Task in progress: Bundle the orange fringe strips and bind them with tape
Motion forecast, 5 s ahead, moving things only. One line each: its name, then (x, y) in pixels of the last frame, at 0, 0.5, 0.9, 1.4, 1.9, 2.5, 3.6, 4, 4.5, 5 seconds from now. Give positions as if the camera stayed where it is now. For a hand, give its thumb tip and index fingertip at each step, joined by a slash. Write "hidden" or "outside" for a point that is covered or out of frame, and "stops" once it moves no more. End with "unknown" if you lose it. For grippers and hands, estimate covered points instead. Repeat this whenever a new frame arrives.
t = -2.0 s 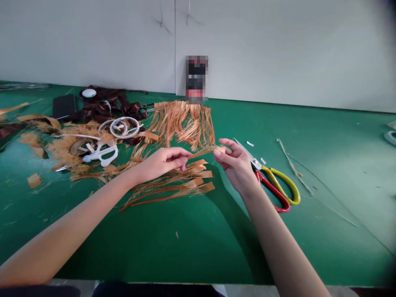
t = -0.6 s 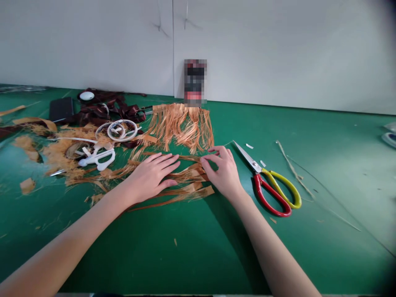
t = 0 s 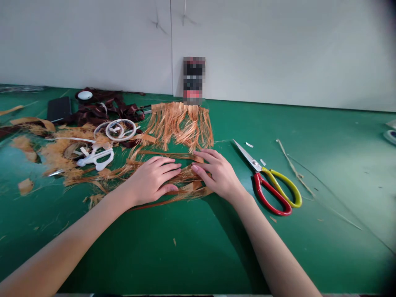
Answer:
bunch of orange fringe strips: (186, 175) (186, 174) (186, 174) (189, 177) (187, 178) (189, 176) (188, 175) (188, 176) (192, 176) (189, 168)
left hand: (177, 188)/(182, 172) (175, 181)/(181, 161) (174, 184)/(179, 164) (181, 192)/(190, 175) (179, 191)/(185, 170) (179, 193)/(186, 173) (177, 189)/(184, 172) (177, 190)/(184, 171) (183, 200)/(191, 179) (187, 211)/(197, 186)
right hand: (194, 167)/(190, 166) (200, 162)/(193, 159) (201, 162)/(193, 162) (200, 161)/(194, 165) (194, 169)/(189, 164) (200, 164)/(191, 165) (200, 162)/(196, 164) (201, 163)/(196, 160) (203, 160)/(204, 159) (201, 167)/(206, 167)

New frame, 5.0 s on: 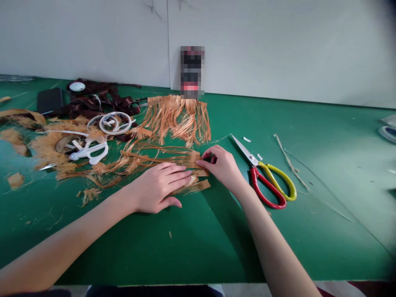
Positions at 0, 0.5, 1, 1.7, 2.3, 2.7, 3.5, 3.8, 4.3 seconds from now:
left hand: (183, 204)/(194, 180) (195, 219)/(200, 188) (189, 198)/(189, 174) (181, 193)/(183, 178) (181, 198)/(193, 183) (180, 199)/(187, 181) (182, 204)/(190, 184) (184, 207)/(193, 186) (185, 209)/(194, 187)
right hand: (198, 161)/(203, 161) (200, 161)/(203, 162) (196, 160)/(195, 152) (198, 173)/(200, 154) (194, 177)/(194, 154) (196, 178)/(195, 155) (196, 189)/(193, 154) (196, 191)/(192, 155) (201, 180)/(201, 158)

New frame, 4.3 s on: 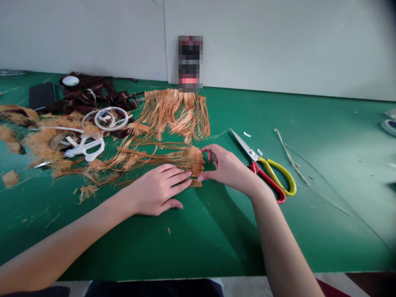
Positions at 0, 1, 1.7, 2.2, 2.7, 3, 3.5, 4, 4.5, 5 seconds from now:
bunch of orange fringe strips: (184, 162) (184, 162) (174, 166) (166, 167) stops
white tape roll: (112, 118) (112, 118) (112, 118) (112, 117) (78, 92) outside (80, 106) (92, 110) (54, 77) (68, 86)
left hand: (184, 205)/(193, 183) (183, 201)/(191, 181) (115, 191)/(136, 164) (119, 126)/(121, 127) (52, 68)/(74, 86) (3, 46)/(9, 47) (88, 112)/(88, 110) (84, 99)/(84, 99) (31, 52)/(20, 23) (56, 65)/(51, 62)
right hand: (200, 175)/(200, 153) (199, 180)/(194, 160) (201, 164)/(201, 157) (216, 142)/(217, 152) (224, 136)/(221, 144) (228, 134)/(225, 138) (224, 137)/(221, 141) (224, 139)/(222, 143) stops

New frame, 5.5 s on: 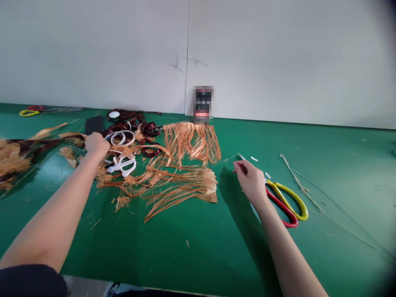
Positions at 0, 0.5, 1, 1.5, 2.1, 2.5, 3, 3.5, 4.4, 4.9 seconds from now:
white tape roll: (113, 117) (108, 113) (139, 111) (202, 177) (211, 184) (212, 183) (216, 182) (213, 186) (215, 187) (211, 196)
right hand: (236, 164)/(233, 166) (236, 164)/(233, 166) (235, 163)/(232, 166) (226, 167)/(214, 163) (223, 177)/(217, 185) (225, 180)/(219, 184) (241, 183)/(226, 183) (235, 179)/(225, 184) (229, 193)/(232, 186) (221, 200)/(220, 193)

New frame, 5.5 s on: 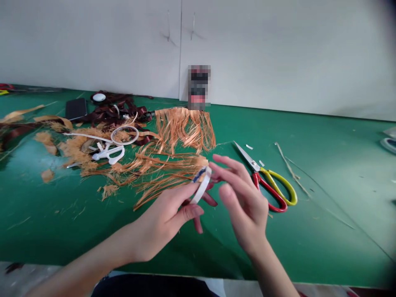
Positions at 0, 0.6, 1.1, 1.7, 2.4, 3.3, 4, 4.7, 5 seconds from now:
white tape roll: (200, 185) (196, 192) (202, 202) (189, 192) (200, 191) (109, 120) (119, 131) stops
short piece of white tape: hidden (212, 221) (219, 201) (220, 207) (220, 204) (239, 166) (213, 168) (208, 173) (232, 159)
left hand: (207, 204)/(220, 191) (212, 221)/(215, 230) (207, 231)/(220, 231) (197, 213)/(208, 215) (198, 207)/(195, 225) (126, 138)/(130, 141) (206, 181)/(205, 177) (207, 189)/(210, 194) (202, 205)/(219, 211)
right hand: (216, 184)/(210, 166) (228, 216)/(221, 230) (205, 223)/(248, 179) (205, 212)/(242, 173) (206, 202)/(201, 215) (228, 175)/(233, 164) (208, 174)/(207, 176) (208, 172)/(211, 154) (231, 155)/(235, 140)

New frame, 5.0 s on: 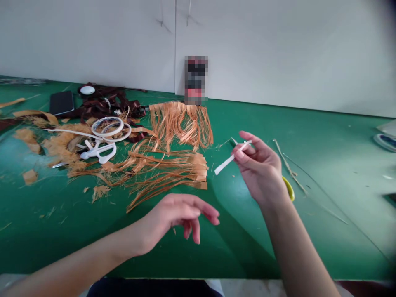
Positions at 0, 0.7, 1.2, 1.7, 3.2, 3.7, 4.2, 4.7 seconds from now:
short piece of white tape: (231, 158) (206, 169) (205, 176) (200, 173) stops
left hand: (199, 208)/(217, 213) (197, 199)/(204, 188) (193, 191)/(200, 190) (197, 183)/(196, 193) (200, 204)/(205, 191) (200, 204)/(205, 191) (201, 206)/(204, 190) (205, 207)/(205, 183)
right hand: (230, 154)/(234, 137) (207, 167)/(206, 154) (208, 167)/(209, 163) (204, 166)/(203, 169) (201, 169)/(206, 162) (199, 170)/(203, 165) (201, 169)/(202, 167) (203, 167)/(202, 167)

